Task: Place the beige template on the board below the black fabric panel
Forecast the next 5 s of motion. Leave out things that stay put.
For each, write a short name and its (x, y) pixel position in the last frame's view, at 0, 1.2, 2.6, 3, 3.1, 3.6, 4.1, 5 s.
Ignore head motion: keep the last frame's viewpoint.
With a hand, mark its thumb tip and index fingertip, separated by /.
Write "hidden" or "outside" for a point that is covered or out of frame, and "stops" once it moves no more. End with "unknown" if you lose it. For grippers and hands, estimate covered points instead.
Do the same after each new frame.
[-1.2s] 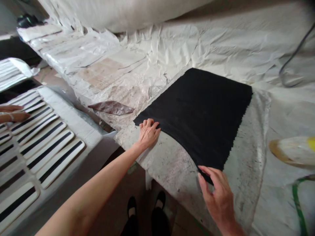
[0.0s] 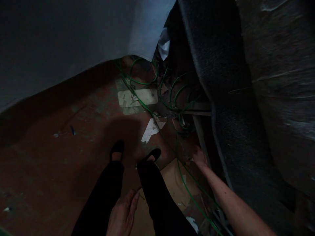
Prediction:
left hand: (140, 195)/(139, 203) (150, 175)/(150, 181) (150, 173)/(151, 178) (139, 187)/(141, 189) (137, 199)/(140, 199) unknown
right hand: (194, 152)/(194, 146) (202, 125)/(203, 122) unknown

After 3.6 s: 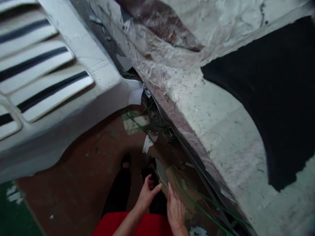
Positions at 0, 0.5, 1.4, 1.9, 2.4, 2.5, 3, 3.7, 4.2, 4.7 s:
beige rounded rectangular template: (162, 177) outside hidden hidden outside outside outside outside outside outside

